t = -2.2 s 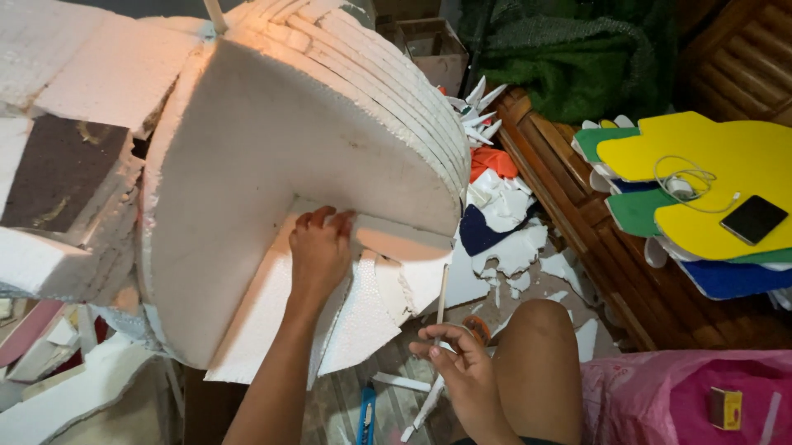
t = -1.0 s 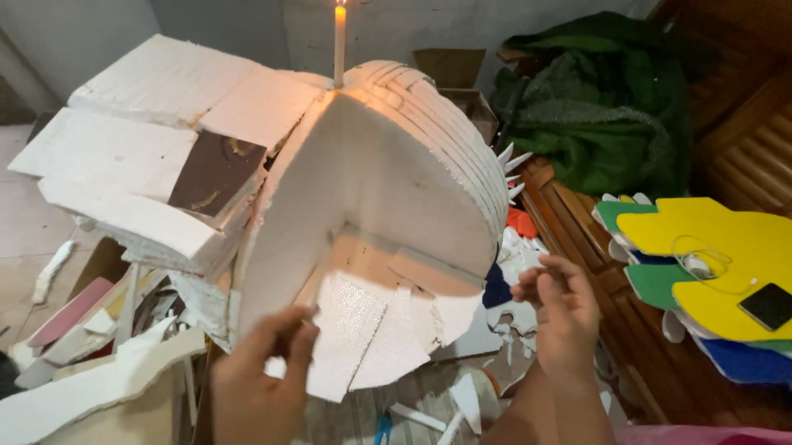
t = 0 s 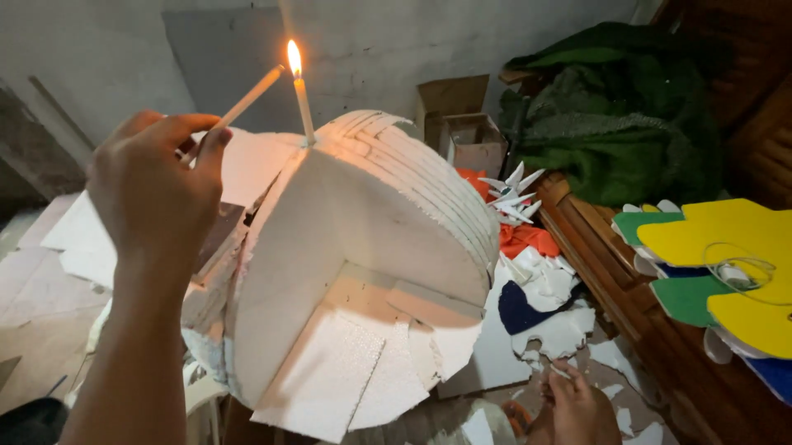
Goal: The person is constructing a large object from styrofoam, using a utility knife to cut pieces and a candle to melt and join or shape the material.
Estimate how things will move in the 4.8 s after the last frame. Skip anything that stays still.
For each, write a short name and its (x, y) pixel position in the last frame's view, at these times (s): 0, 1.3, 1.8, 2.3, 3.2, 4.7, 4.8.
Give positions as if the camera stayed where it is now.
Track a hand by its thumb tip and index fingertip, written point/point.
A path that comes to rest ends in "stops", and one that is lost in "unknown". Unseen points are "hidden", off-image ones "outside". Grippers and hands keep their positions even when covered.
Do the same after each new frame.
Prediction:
translucent glue stick: (243, 105) (252, 89) (259, 79) (314, 260) (346, 325) (360, 320) (360, 319)
left hand: (216, 135)/(212, 125) (233, 107)/(230, 95) (228, 98)/(228, 100) (298, 270)/(296, 264) (338, 335)/(334, 335) (350, 329)/(350, 331) (349, 329)/(350, 331)
right hand: (555, 375)/(554, 364) (551, 384)/(551, 373) (547, 384)/(548, 374) (563, 377)/(558, 367) (389, 312)/(383, 286) (391, 308)/(382, 294) (390, 307)/(381, 295)

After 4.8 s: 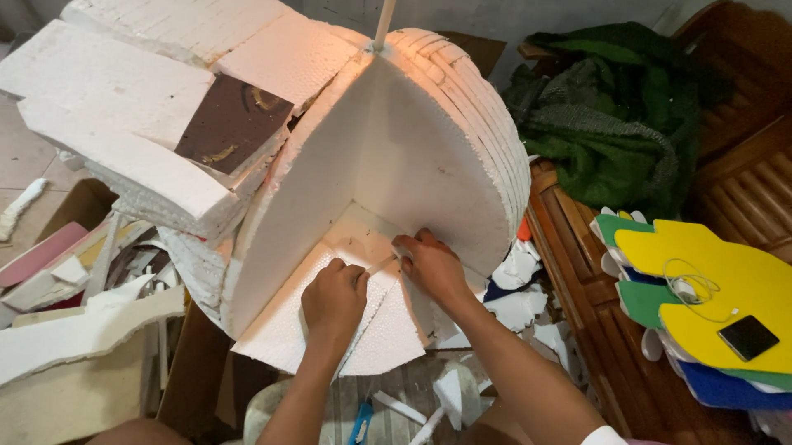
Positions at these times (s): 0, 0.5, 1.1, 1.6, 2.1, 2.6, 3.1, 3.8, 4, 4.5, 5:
translucent glue stick: (376, 268) (377, 266) (340, 300) (382, 347) (407, 393) hidden hidden hidden hidden (341, 438) (343, 440)
small white styrofoam wedge: (449, 396) (449, 396) (449, 396) (449, 396) (449, 396) (449, 396) (449, 396) (449, 396) (449, 396) (446, 383) (471, 340)
left hand: (365, 276)/(362, 278) (363, 275)/(360, 274) (323, 332)/(324, 324) (370, 382)/(366, 372) (400, 412)/(401, 395) (357, 432)/(363, 423) outside/(368, 443) (327, 431)/(323, 431) (334, 419)/(329, 421) (332, 425)/(324, 435) (336, 424)/(321, 433)
right hand: (407, 262)/(397, 247) (407, 260)/(396, 247) (424, 268)/(400, 231) (445, 373)/(439, 356) (411, 421)/(413, 389) (423, 423)/(426, 399) (391, 443)/(391, 433) (370, 437)/(371, 427) (427, 387)/(428, 376) (450, 384)/(452, 360) (489, 372)/(491, 363)

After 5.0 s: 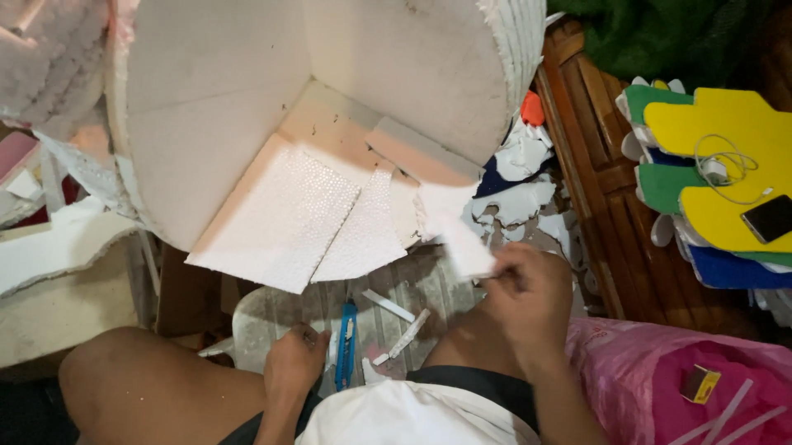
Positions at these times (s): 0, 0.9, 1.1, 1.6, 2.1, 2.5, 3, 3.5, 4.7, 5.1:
small white styrofoam wedge: (464, 247) (416, 219) (415, 219) (394, 305) (391, 310) (374, 311) (372, 303) (373, 301) (420, 247) (416, 227)
left hand: (325, 336)/(312, 344) (330, 335)/(316, 348) (328, 335)/(313, 349) (387, 311)/(386, 282) (404, 315)/(401, 307) (385, 309)/(384, 302) (379, 300)/(380, 293) (382, 297)/(381, 290) (435, 244)/(418, 233) (396, 204)/(401, 191)
right hand: (485, 282)/(488, 272) (431, 252)/(429, 238) (424, 257)/(429, 239) (427, 320)/(429, 287) (415, 310)/(410, 293) (407, 310)/(410, 292) (392, 314)/(404, 330) (394, 311)/(397, 322) (430, 275)/(434, 277) (419, 245)/(439, 241)

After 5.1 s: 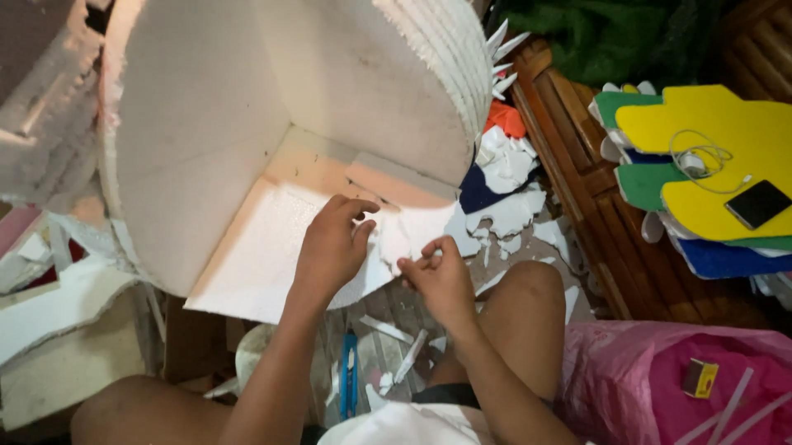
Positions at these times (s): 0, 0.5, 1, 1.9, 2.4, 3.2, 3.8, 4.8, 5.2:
small white styrofoam wedge: (394, 245) (385, 233) (389, 237) (394, 243) (390, 248) (392, 245) (406, 239) (403, 264) (263, 330)
left hand: (372, 225)/(376, 212) (372, 246)/(378, 223) (398, 255)/(393, 220) (399, 269)/(395, 215) (393, 270)/(391, 225) (394, 269)/(391, 223) (403, 267)/(403, 221) (411, 295)/(411, 244) (243, 361)/(262, 302)
right hand: (401, 262)/(421, 256) (394, 251)/(402, 236) (420, 246)/(410, 236) (417, 246)/(411, 246) (408, 248)/(406, 248) (406, 253)/(405, 237) (425, 248)/(421, 235) (426, 261)/(413, 263) (399, 355)/(413, 366)

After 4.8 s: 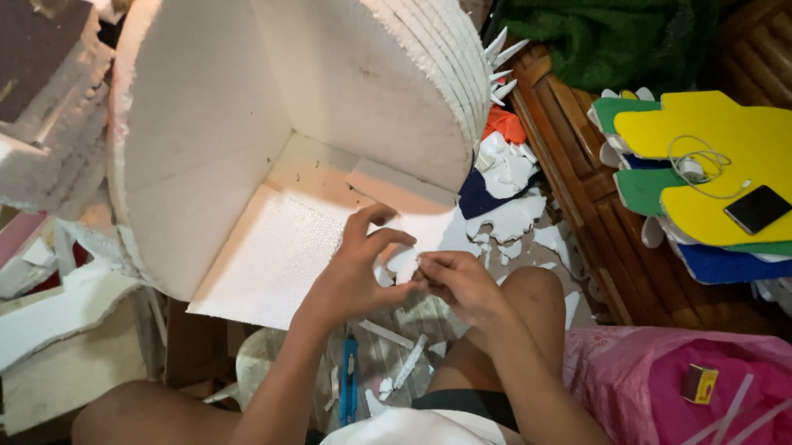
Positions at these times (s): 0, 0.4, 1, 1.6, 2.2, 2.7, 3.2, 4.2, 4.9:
translucent glue stick: (334, 387) (334, 387) hidden hidden outside outside outside outside outside
small white styrofoam wedge: (402, 263) (265, 326) (264, 356) (297, 275) (326, 230) (324, 235) (321, 238) (330, 245) (335, 246)
left hand: (410, 293)/(410, 243) (246, 356)/(264, 300) (252, 382)/(250, 337) (277, 297)/(294, 261) (314, 261)/(330, 213) (312, 268)/(324, 219) (300, 263)/(329, 220) (310, 270)/(335, 225) (316, 271)/(338, 230)
right hand: (425, 261)/(413, 262) (400, 353)/(413, 364) (329, 361)/(340, 366) (514, 144)/(499, 128) outside outside outside outside outside

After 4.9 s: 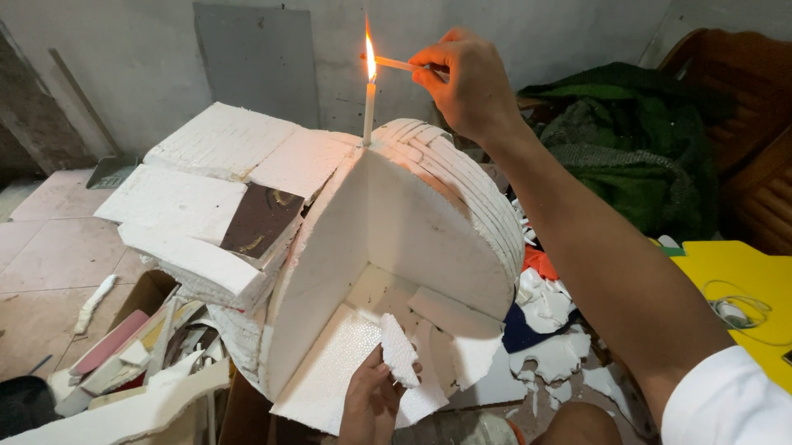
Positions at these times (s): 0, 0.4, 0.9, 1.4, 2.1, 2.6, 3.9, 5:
translucent glue stick: (398, 64) (398, 63) (405, 71) (426, 288) (419, 311) (418, 324) (419, 358) (429, 340)
small white styrofoam wedge: (398, 350) (398, 350) (398, 350) (387, 335) (388, 338) (391, 340) (390, 340) (402, 349)
left hand: (385, 370)/(399, 338) (384, 369)/(397, 338) (384, 370)/(396, 333) (369, 358)/(376, 317) (370, 354)/(382, 318) (372, 355)/(382, 319) (375, 356)/(381, 321) (381, 358)/(398, 331)
right hand: (419, 73)/(414, 62) (419, 73)/(414, 63) (425, 83)/(417, 72) (453, 299)/(440, 287) (443, 320)/(429, 311) (442, 329)/(426, 318) (435, 372)/(419, 356) (437, 345)/(436, 342)

